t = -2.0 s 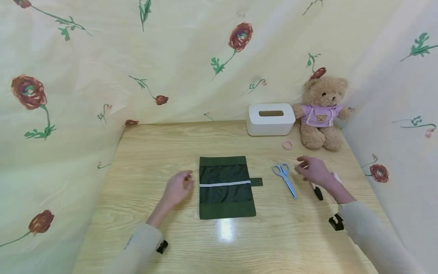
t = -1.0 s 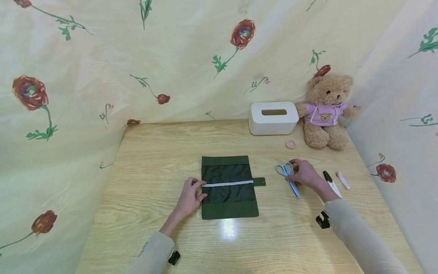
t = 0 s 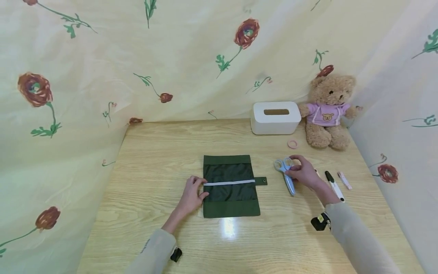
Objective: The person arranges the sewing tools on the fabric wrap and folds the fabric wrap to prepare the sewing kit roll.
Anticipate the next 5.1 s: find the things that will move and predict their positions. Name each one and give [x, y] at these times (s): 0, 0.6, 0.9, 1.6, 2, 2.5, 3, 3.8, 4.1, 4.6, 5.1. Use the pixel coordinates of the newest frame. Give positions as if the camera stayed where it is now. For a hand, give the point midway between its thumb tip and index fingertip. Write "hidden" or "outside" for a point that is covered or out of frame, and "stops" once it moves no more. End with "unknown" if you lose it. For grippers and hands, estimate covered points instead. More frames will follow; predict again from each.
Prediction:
light blue scissors: [286, 174] [261, 163] [249, 162] [231, 161] [219, 161] [211, 162] [210, 166] [210, 174] [209, 177] [210, 180] [209, 181]
right hand: [294, 165] [271, 154] [260, 154] [241, 152] [229, 152] [221, 153] [219, 156] [219, 165] [219, 168] stops

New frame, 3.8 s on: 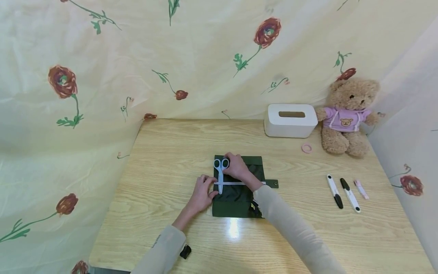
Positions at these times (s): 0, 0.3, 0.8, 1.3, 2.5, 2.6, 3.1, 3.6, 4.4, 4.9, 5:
white thread snips with black cap: [335, 191] [335, 191] [335, 191] [335, 191] [335, 191] [335, 191] [335, 191] [335, 191] [331, 190] [328, 189] [325, 188]
right hand: [231, 165] [230, 167] [231, 170] [232, 170] [290, 164] [309, 165] [343, 178] [342, 183] [335, 182] [332, 180] [330, 179]

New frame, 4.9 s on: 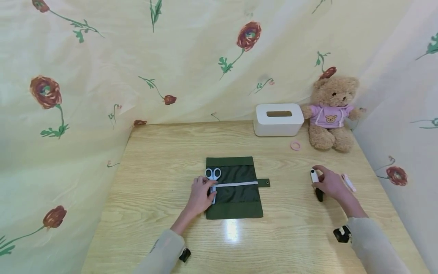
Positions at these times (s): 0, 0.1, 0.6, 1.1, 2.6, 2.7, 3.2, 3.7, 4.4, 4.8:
white thread snips with black cap: [317, 185] [315, 184] [296, 177] [276, 172] [228, 165] [227, 166] [224, 169] [223, 172] [223, 178] [223, 180]
right hand: [321, 176] [319, 175] [303, 169] [283, 163] [237, 158] [236, 158] [232, 162] [230, 165] [230, 169] [230, 171]

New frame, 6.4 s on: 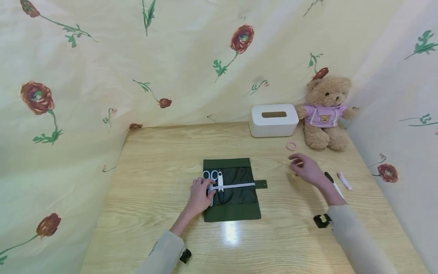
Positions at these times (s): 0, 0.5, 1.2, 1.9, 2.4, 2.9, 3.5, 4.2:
white thread snips with dark green cap: [334, 185] [334, 185] [335, 188] [333, 188] [329, 188] [327, 189] [312, 182] [291, 177]
left hand: [223, 187] [224, 187] [224, 187] [224, 187] [230, 187] [233, 188] stops
right hand: [295, 162] [335, 172] [343, 178] [338, 179] [333, 178] [331, 178] [317, 172] [297, 166]

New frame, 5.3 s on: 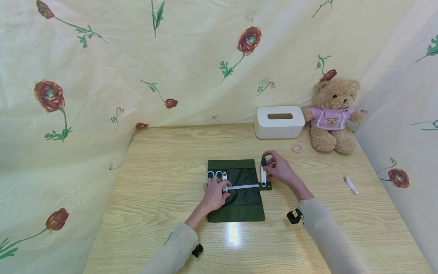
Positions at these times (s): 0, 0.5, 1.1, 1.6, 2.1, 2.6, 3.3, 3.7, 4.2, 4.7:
white thread snips with dark green cap: [264, 171] [253, 170] [244, 169] [237, 170] [234, 172] [234, 175] [233, 178] [234, 180] [234, 184] [234, 187]
right hand: [271, 161] [261, 160] [252, 159] [245, 160] [242, 162] [240, 164] [240, 167] [240, 169] [239, 173] [240, 177]

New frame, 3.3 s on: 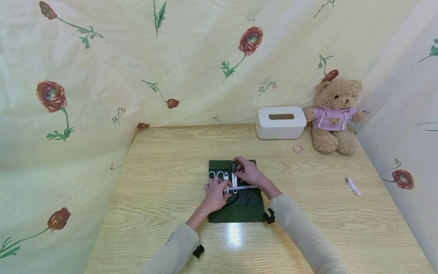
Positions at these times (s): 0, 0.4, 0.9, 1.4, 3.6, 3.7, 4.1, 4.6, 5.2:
white thread snips with dark green cap: [234, 178] [235, 180] [235, 184] [235, 188] stops
small pink seam ripper: [353, 186] [353, 186] [353, 186] [353, 186] hidden hidden hidden [346, 184] [314, 177]
right hand: [241, 168] [241, 169] [241, 174] [241, 177] unknown

